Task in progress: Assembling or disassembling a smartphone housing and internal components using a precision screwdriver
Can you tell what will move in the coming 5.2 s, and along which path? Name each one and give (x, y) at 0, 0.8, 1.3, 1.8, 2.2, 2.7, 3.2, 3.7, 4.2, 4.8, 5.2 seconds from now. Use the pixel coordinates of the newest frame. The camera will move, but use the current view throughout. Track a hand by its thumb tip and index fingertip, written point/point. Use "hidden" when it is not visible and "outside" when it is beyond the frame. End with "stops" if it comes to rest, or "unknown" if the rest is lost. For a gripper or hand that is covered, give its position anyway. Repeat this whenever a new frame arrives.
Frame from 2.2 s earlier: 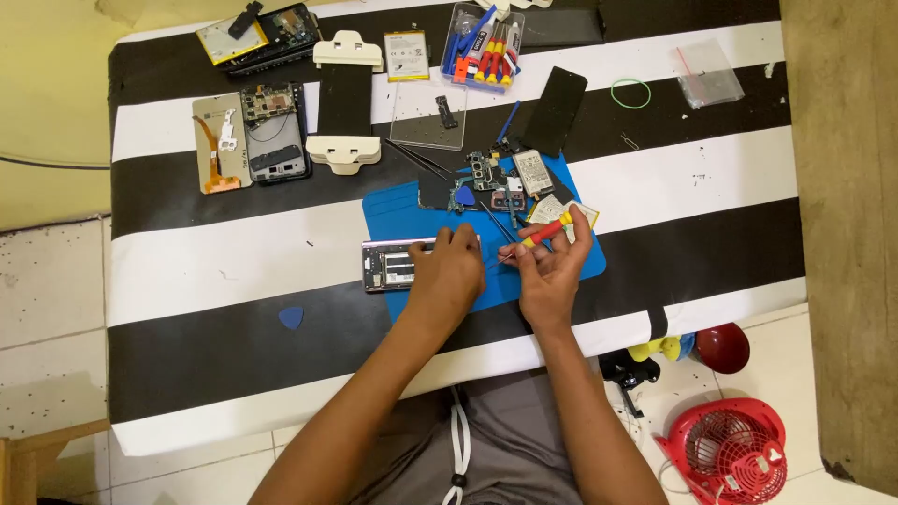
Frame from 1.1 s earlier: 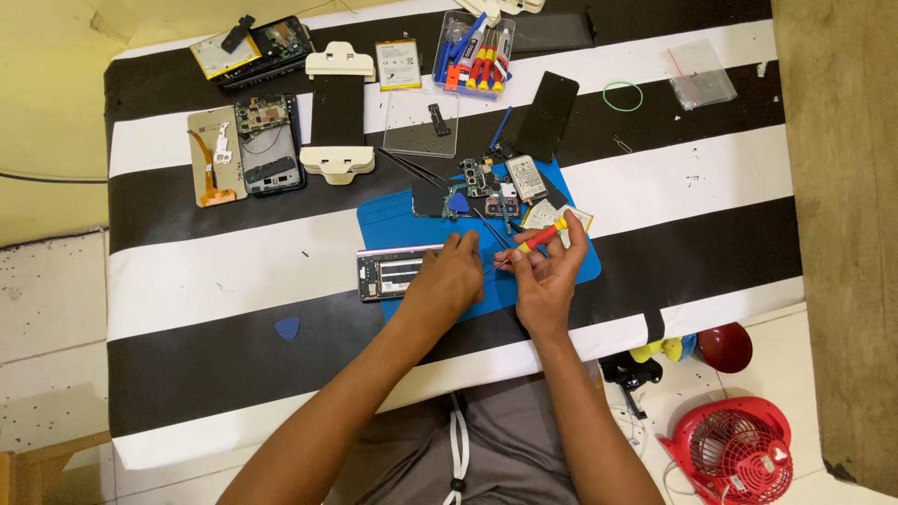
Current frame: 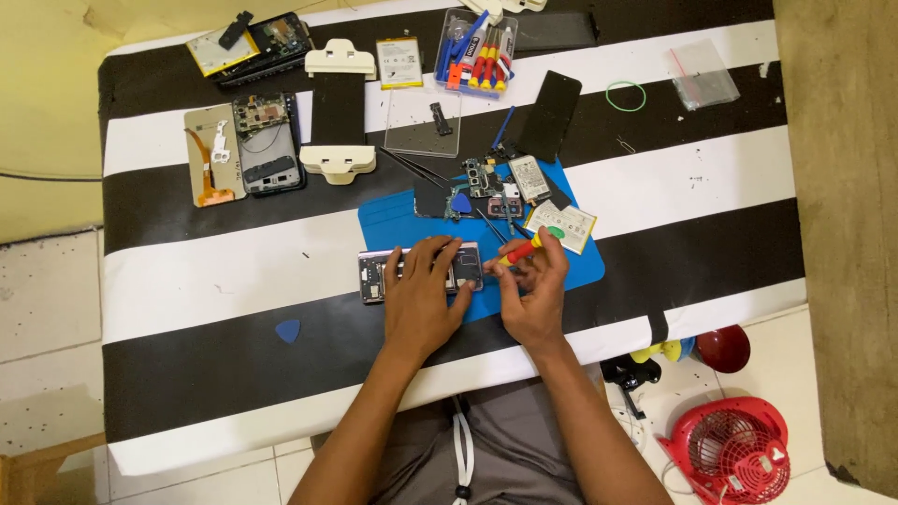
red and yellow precision screwdriver: (518, 254) (518, 257) (502, 267) (500, 260) (504, 259) (503, 264) (511, 268) (465, 284) (416, 261) (429, 262) (430, 259)
flat metal tweezers: (492, 229) (492, 229) (492, 229) (492, 229) (492, 229) (492, 229) (492, 229) (492, 229) (492, 229) (489, 247) (511, 256)
left hand: (467, 283)/(459, 242) (470, 284)/(459, 243) (470, 285)/(460, 242) (469, 285)/(459, 243) (469, 281)/(458, 245) (470, 281)/(458, 245) (467, 278)/(459, 246) (467, 298)/(455, 263) (425, 275)/(420, 243) (439, 278)/(428, 240) (438, 276)/(428, 240)
right hand: (503, 266)/(544, 227) (504, 267)/(546, 230) (503, 272)/(516, 243) (483, 279)/(513, 237) (491, 277)/(520, 234) (494, 275)/(517, 243) (510, 274)/(531, 243) (465, 290)/(463, 261) (528, 253)/(524, 234) (505, 265)/(511, 259) (499, 286)/(508, 276)

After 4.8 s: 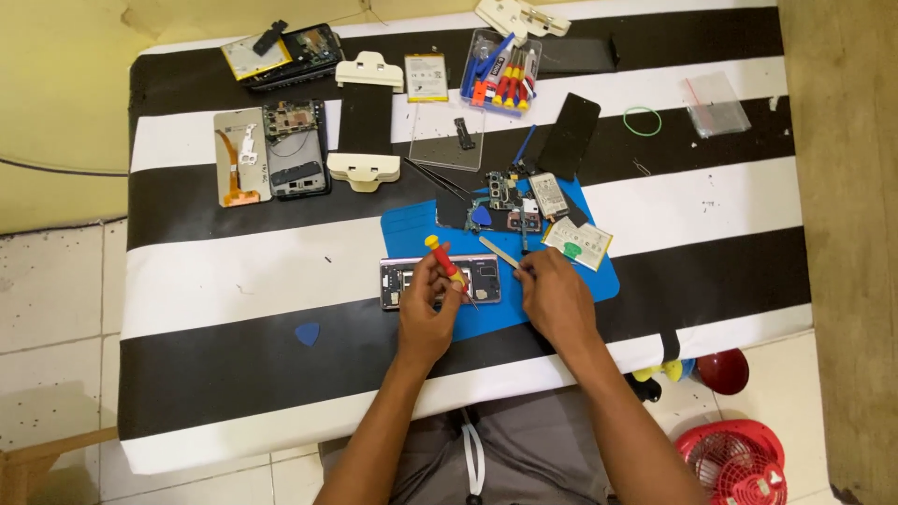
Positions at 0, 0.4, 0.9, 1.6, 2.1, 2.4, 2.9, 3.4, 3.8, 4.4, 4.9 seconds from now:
flat metal tweezers: (504, 255) (525, 264) (522, 255) (521, 257) (519, 254) (516, 245) (505, 239) (516, 242) (521, 247) (536, 288) (534, 300)
right hand: (519, 274)/(524, 268) (513, 293)/(523, 284) (513, 264)/(513, 257) (510, 264)/(511, 260) (509, 263)/(511, 263) (503, 261)/(507, 265) (496, 261)/(502, 263) (503, 261)/(508, 263) (507, 260)/(509, 266) (512, 284)/(517, 289) (510, 291)/(515, 300)

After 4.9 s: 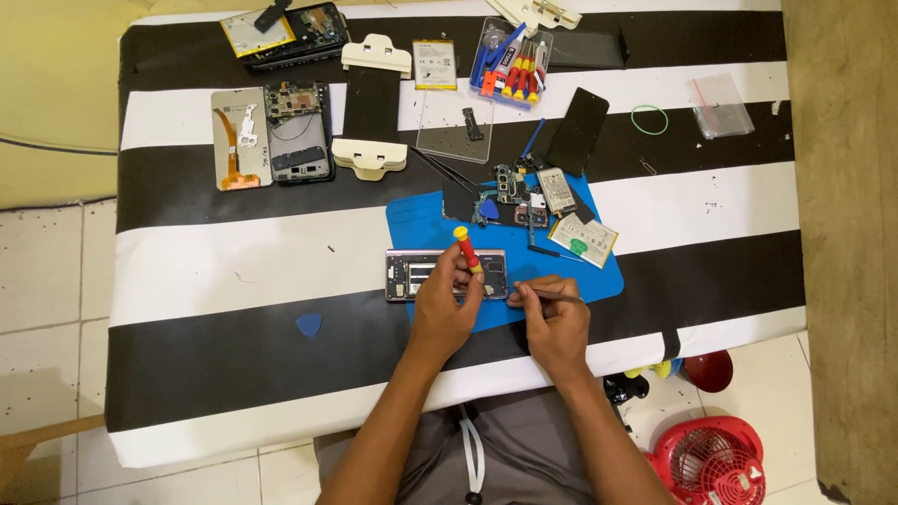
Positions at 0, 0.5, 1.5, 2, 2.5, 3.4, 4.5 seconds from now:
red and yellow precision screwdriver: (471, 258) (471, 258) (574, 278) (559, 265) (556, 270) (552, 278) (520, 272)
flat metal tweezers: (549, 295) (539, 292) (532, 258) stops
left hand: (477, 276)/(465, 244) (476, 276)/(465, 244) (600, 434)/(600, 371) unknown
right hand: (524, 285)/(529, 294) (517, 286)/(520, 297) (567, 285)/(588, 257) (554, 267)/(595, 235) (545, 274)/(586, 246) (543, 281)/(576, 258) (520, 270)/(520, 242)

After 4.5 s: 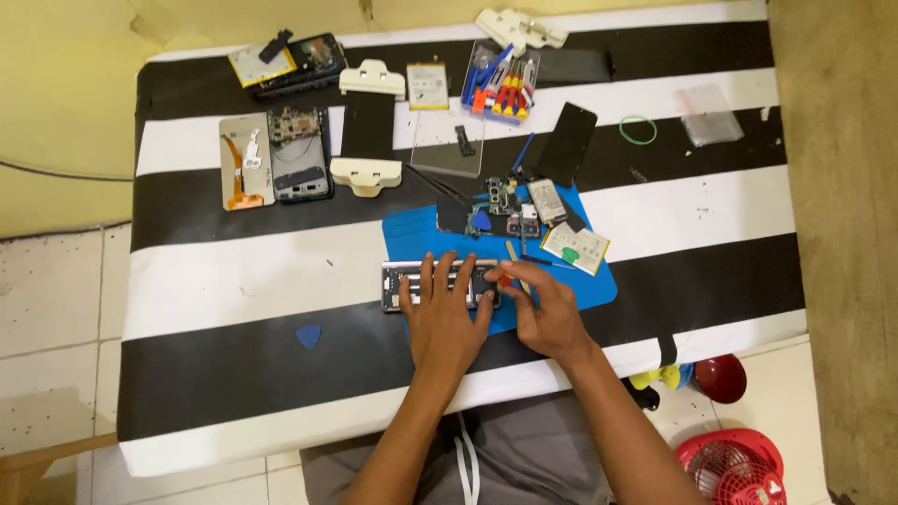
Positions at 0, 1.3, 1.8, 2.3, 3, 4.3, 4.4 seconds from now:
red and yellow precision screwdriver: (504, 282) (500, 275) (504, 261) (570, 258) (566, 272) stops
left hand: (488, 292)/(474, 256) (485, 295)/(471, 257) (485, 295)/(471, 258) (489, 298)/(489, 283) (495, 288)/(487, 284) (491, 286)/(492, 273) (489, 286)/(491, 274)
right hand: (504, 280)/(501, 253) (494, 288)/(500, 247) (498, 276)/(503, 233) (562, 271)/(603, 227) (559, 282)/(595, 240) stops

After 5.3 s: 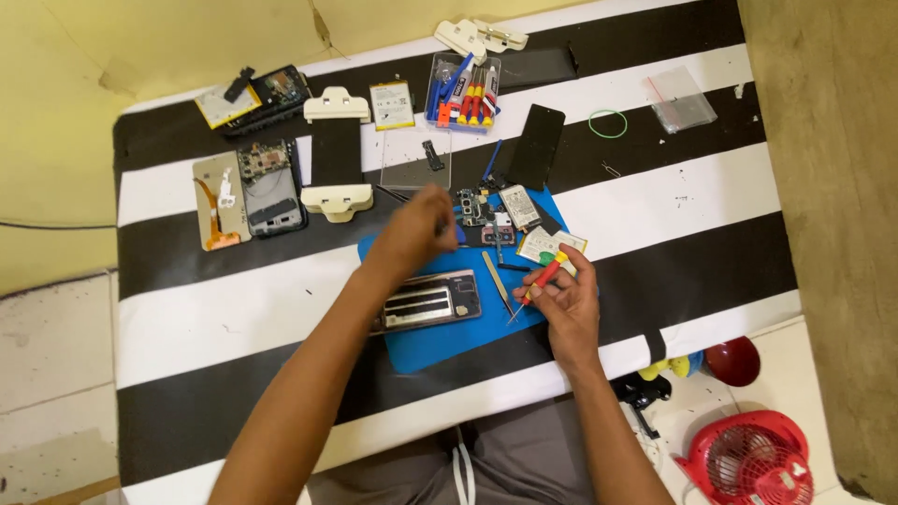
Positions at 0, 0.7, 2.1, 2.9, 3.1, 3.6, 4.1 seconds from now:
red and yellow precision screwdriver: (542, 279) (541, 273) (531, 279) (469, 272) stops
opened pink-framed smartphone: (424, 302) (424, 302) (433, 324) (420, 319) (420, 319) (420, 319) (434, 317)
flat metal tweezers: (498, 283) (498, 283) (498, 283) (514, 276) (512, 272) (515, 280) (505, 275)
left hand: (449, 232)/(444, 230) (417, 175)/(414, 156) (430, 330)/(409, 305) (453, 442)/(455, 370) (453, 418)/(462, 374) (419, 387)/(426, 354) (448, 327)/(419, 295)
right hand: (536, 286)/(566, 241) (532, 288)/(561, 243) (524, 287)/(563, 242) (516, 300)/(525, 284) (521, 301)/(526, 287) (519, 301)/(527, 287) (481, 320)/(489, 299)

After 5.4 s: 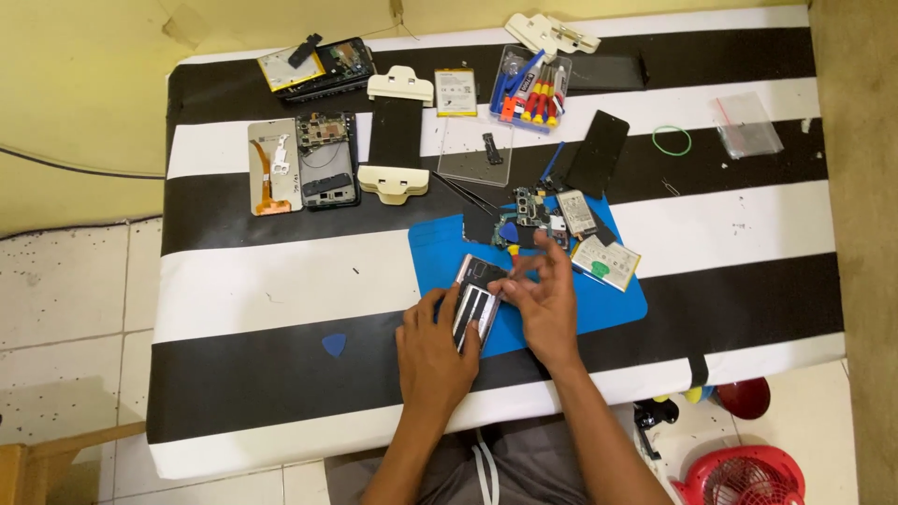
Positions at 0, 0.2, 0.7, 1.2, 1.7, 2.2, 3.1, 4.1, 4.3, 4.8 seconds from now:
flat metal tweezers: (526, 271) (536, 273) (533, 278) (524, 290) (514, 303) (518, 296) (523, 284) (560, 289) (561, 281) (546, 292)
right hand: (512, 279)/(528, 245) (510, 279)/(512, 276) (505, 286)/(511, 282) (480, 320)/(480, 316) (493, 303)/(496, 303) (478, 312)/(479, 325) (489, 288)/(498, 283) (532, 286)/(541, 283) (534, 281)/(545, 273) (519, 295)/(526, 285)

